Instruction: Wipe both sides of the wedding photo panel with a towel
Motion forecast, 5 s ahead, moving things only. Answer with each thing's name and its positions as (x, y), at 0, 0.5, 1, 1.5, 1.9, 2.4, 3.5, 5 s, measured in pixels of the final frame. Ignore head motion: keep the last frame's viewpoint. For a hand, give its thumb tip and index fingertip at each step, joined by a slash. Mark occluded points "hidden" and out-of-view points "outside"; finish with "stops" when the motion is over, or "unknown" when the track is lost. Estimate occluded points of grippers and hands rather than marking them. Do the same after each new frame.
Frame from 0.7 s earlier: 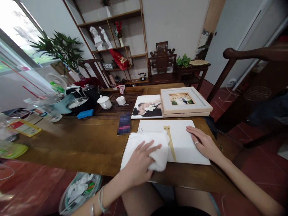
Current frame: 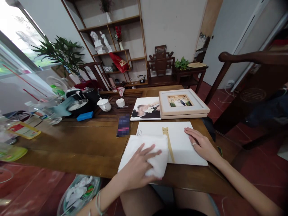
white towel: (144, 156) (144, 127) (144, 156) (144, 131) (145, 155) (147, 134) (175, 166) (116, 161)
white-backed photo panel with gold stand: (170, 142) (170, 142) (170, 142) (170, 142) (170, 142) (170, 142) (165, 141) (189, 173)
left hand: (160, 178)/(155, 171) (157, 138)/(151, 136) (155, 176)/(150, 175) (159, 140)/(155, 140) (157, 173)/(153, 173) (161, 146)/(157, 146) (187, 186)/(185, 187) (115, 183)/(116, 186)
right hand: (190, 138)/(183, 132) (190, 137)/(184, 132) (190, 138)/(183, 132) (190, 138)/(183, 132) (190, 137)/(183, 132) (190, 137)/(183, 132) (194, 136)/(190, 131) (216, 197)/(197, 182)

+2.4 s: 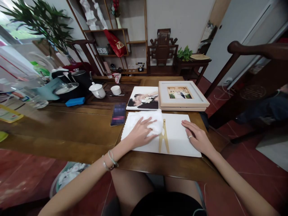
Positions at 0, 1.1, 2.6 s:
white towel: (143, 124) (168, 157) (109, 151)
white-backed photo panel with gold stand: (165, 134) (162, 130) (191, 160)
left hand: (157, 137)/(152, 137) (179, 175)/(177, 176) (106, 172)/(108, 175)
right hand: (186, 130)/(180, 124) (190, 128)/(187, 124) (208, 187)/(192, 173)

